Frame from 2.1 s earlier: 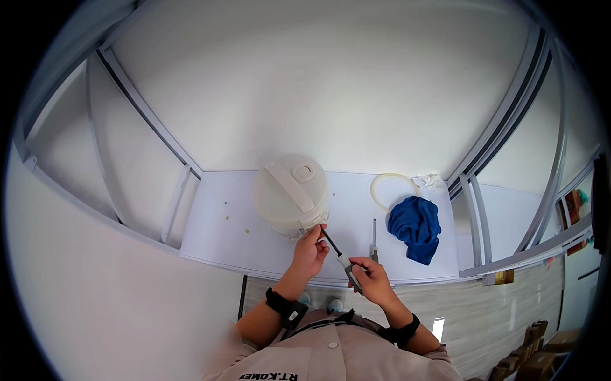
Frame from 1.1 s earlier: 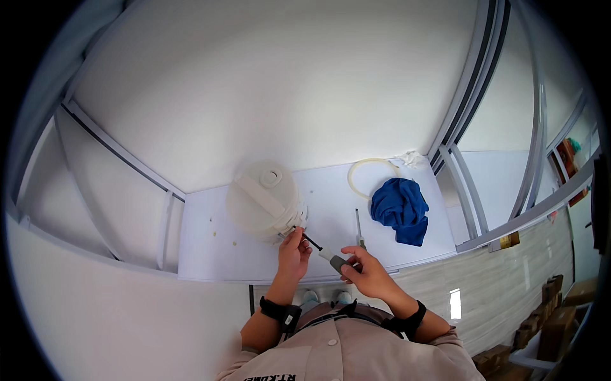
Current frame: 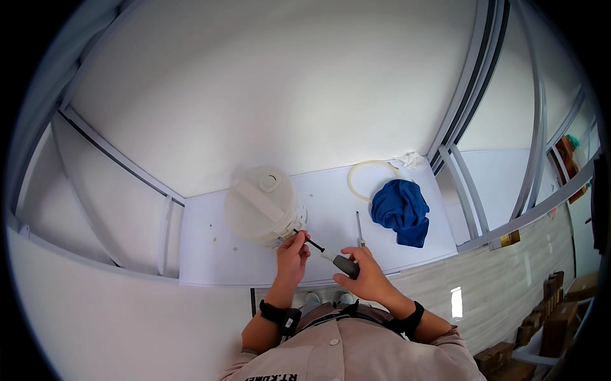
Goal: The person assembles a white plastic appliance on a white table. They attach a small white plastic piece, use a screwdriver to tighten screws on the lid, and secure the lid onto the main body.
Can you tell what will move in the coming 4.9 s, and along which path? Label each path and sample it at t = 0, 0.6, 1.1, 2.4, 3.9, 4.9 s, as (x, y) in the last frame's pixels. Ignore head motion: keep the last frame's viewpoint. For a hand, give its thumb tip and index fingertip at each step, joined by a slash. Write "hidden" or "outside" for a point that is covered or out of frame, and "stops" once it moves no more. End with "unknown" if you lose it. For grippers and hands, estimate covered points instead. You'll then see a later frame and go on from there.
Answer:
gray-handled screwdriver with black shaft: (330, 255) (327, 257) (326, 258) (323, 258) (338, 252) (340, 236)
left hand: (299, 233)/(304, 233) (301, 235)/(306, 234) (299, 233)/(304, 234) (300, 231)/(301, 241) (302, 235)/(304, 237) (289, 237)/(265, 219)
right hand: (338, 270)/(343, 251) (338, 269)/(339, 255) (341, 263)/(337, 257) (332, 268)/(331, 260) (348, 264)/(350, 250) (344, 256)/(337, 241)

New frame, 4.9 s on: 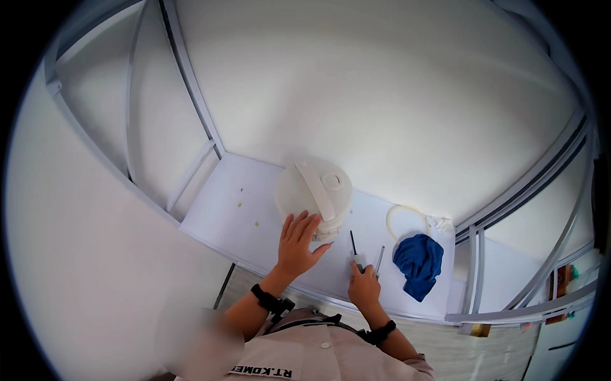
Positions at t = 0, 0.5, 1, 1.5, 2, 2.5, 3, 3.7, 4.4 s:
white rice cooker: (313, 198) (320, 198) (319, 213) (318, 219) (317, 219) (316, 216) (320, 219) (319, 220) (315, 217)
left hand: (323, 241)/(314, 214) (289, 198)/(282, 181) (298, 240)/(285, 222) (298, 238)/(283, 212) (300, 239)/(284, 207) (309, 243)/(291, 208) (309, 247)/(292, 212) (308, 248)/(288, 209) (303, 256)/(271, 205)
right hand: (353, 279)/(353, 263) (360, 271)/(361, 252) (334, 219)/(343, 209) (295, 197)/(310, 196) (299, 195)/(305, 194) (338, 176)/(334, 176) (422, 193)/(409, 188) (427, 202)/(413, 195) (292, 194)/(305, 193)

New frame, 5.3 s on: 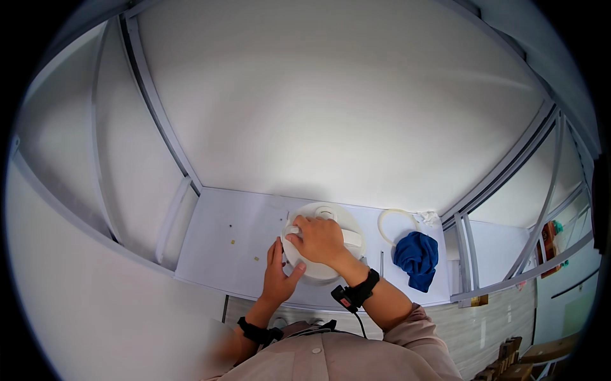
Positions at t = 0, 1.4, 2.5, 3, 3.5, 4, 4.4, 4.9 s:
white rice cooker: (322, 242) (315, 234) (304, 230) stops
gray-handled screwdriver with black shaft: (365, 275) (365, 275) (362, 261) (357, 299) (339, 309) stops
left hand: (303, 265)/(278, 239) (281, 238)/(270, 226) (291, 272)/(287, 268) (321, 287)/(327, 273) (317, 278)/(322, 273) (318, 275)/(321, 271) (318, 274)/(321, 271) (323, 277)/(321, 280)
right hand: (291, 236)/(300, 226) (349, 274)/(352, 249) (360, 276)/(368, 269) (358, 314)/(361, 303) (341, 322)/(335, 315) (343, 316)/(333, 314) (349, 314)/(332, 315) (340, 321)/(347, 307)

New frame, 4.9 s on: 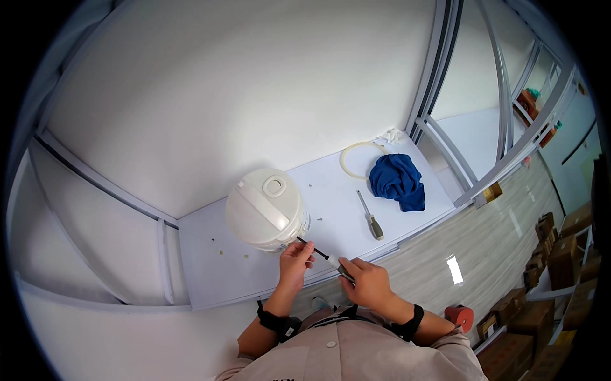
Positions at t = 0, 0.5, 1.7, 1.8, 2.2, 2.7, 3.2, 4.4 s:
gray-handled screwdriver with black shaft: (334, 262) (332, 266) (330, 268) (329, 270) (330, 274) (334, 265) (334, 268) (352, 266)
left hand: (308, 243)/(309, 247) (308, 245)/(312, 244) (317, 251)/(316, 243) (317, 250)/(316, 241) (315, 255)/(317, 242) (317, 250)/(318, 242) (310, 244)/(312, 239) (312, 243)/(316, 239)
right hand: (342, 278)/(342, 261) (348, 272)/(332, 275) (334, 293)/(336, 270) (335, 294)/(335, 269) (344, 288)/(334, 283) (348, 291)/(342, 275) (351, 292)/(341, 276) (368, 293)/(363, 277)

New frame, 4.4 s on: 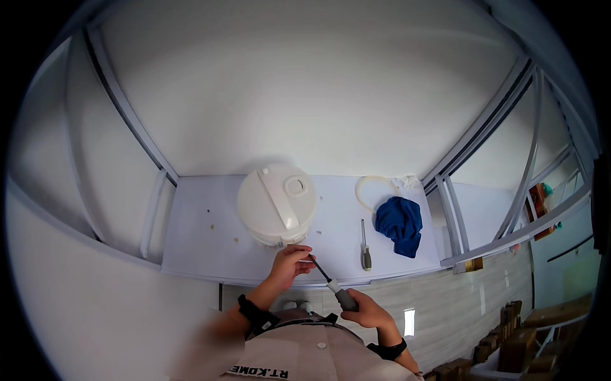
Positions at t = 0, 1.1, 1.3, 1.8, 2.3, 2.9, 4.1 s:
gray-handled screwdriver with black shaft: (334, 286) (365, 292) (364, 291) (345, 280) (311, 262) (301, 231) (308, 220)
left hand: (305, 251)/(309, 249) (326, 252)/(327, 250) (326, 252)/(326, 247) (309, 255)/(310, 251) (286, 247)/(283, 238) (266, 220)/(238, 208) (266, 219)/(238, 203)
right hand: (341, 315)/(340, 299) (363, 319)/(368, 307) (362, 317)/(366, 305) (351, 300)/(349, 292) (313, 283)/(317, 267) (303, 248)/(306, 209) (303, 239)/(303, 207)

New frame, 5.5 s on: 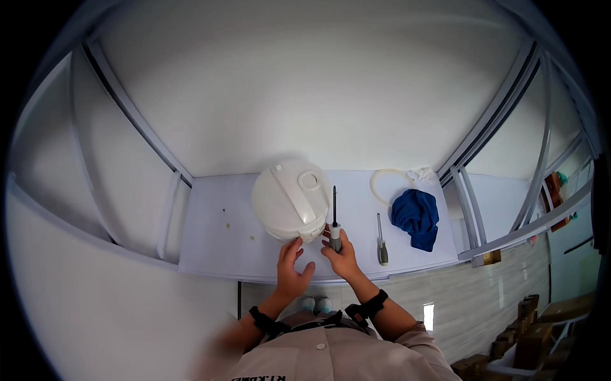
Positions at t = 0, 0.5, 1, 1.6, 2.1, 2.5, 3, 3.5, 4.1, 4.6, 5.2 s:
white rice cooker: (291, 199) (291, 199) (291, 199) (291, 199) (291, 199) (291, 199) (291, 199) (291, 199) (291, 199) (296, 198) (300, 186)
gray-handled screwdriver with black shaft: (335, 231) (331, 225) (333, 220) (334, 224) (358, 244) (383, 250) (398, 258) (395, 251) (354, 210) (346, 200) (359, 199)
small white plastic cover: (310, 235) (310, 236) (312, 236) (316, 237) (330, 256) (338, 252) (345, 245) stops
left hand: (311, 263)/(302, 239) (304, 244)/(299, 239) (305, 243)/(300, 240) (309, 245)/(303, 241) (317, 264)/(318, 262) (327, 262)/(330, 261) (337, 259)/(340, 257) (332, 255)/(335, 251) (264, 204)/(247, 190) (274, 198)/(264, 179) (279, 193)/(262, 165)
right hand: (323, 249)/(326, 225) (320, 237)/(324, 227) (320, 236)/(321, 227) (319, 240)/(322, 233) (348, 261)/(348, 250) (369, 264)/(371, 254) (382, 271)/(386, 261) (379, 266)/(382, 256) (339, 228)/(346, 201) (327, 214)/(337, 194) (334, 211)/(347, 186)

